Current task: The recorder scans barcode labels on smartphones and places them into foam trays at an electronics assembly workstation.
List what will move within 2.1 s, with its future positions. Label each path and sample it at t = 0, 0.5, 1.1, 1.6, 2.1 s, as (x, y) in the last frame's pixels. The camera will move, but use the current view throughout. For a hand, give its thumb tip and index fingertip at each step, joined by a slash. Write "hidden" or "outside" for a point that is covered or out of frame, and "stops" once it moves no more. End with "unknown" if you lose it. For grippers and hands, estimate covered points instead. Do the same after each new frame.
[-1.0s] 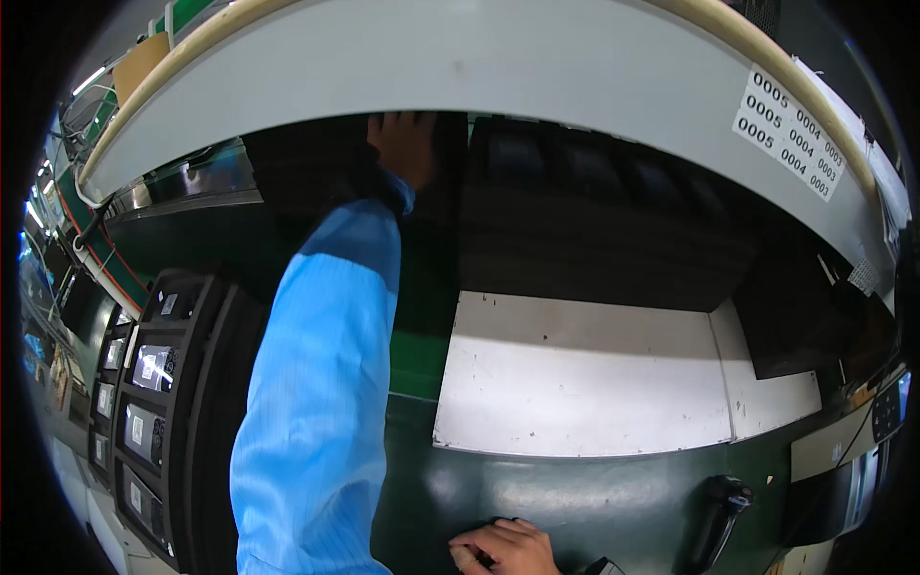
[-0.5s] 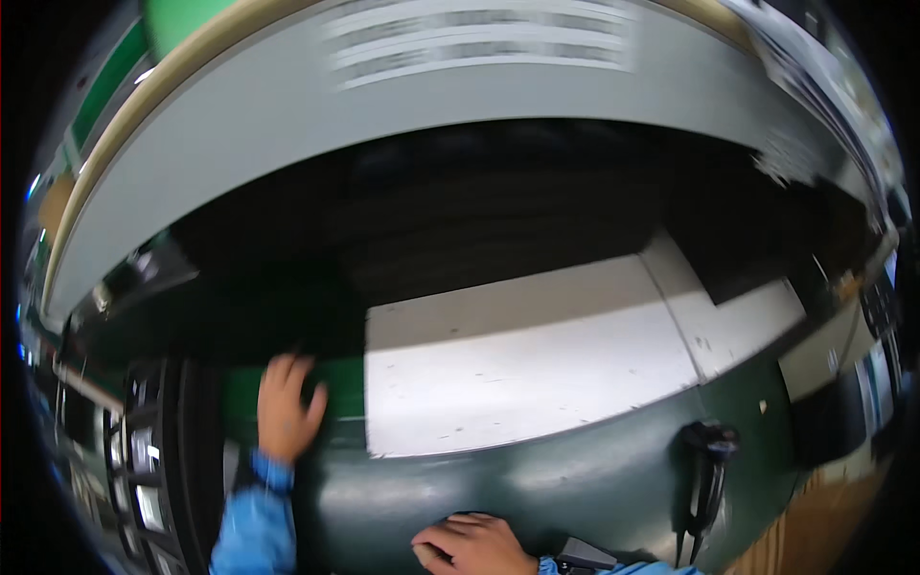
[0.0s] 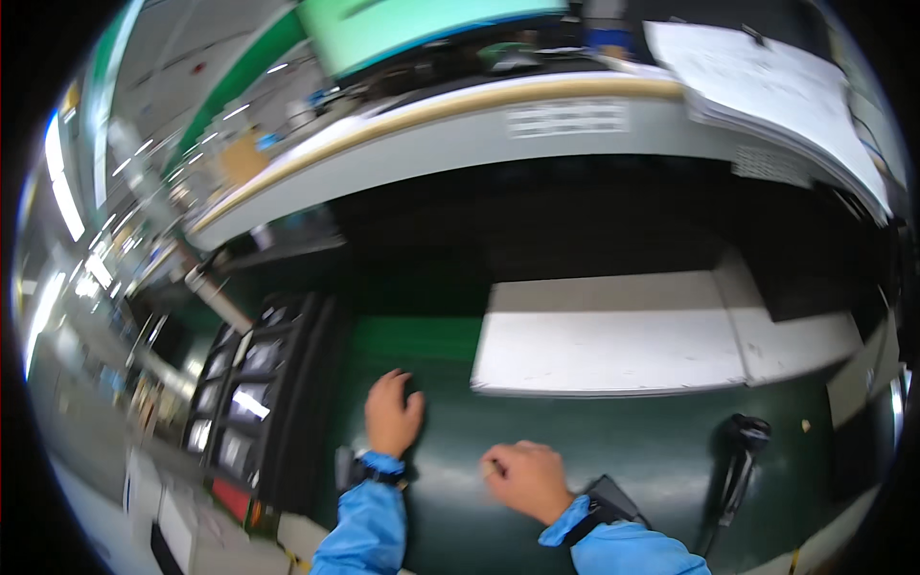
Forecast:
left hand: (417, 399)/(407, 380) (395, 542)/(378, 522) (239, 464)/(223, 458) (236, 468)/(240, 466) (230, 471)/(230, 472)
right hand: (491, 464)/(494, 465) (509, 453)/(515, 454) (503, 451)/(508, 451) (500, 454)/(503, 455) (491, 454)/(495, 454)

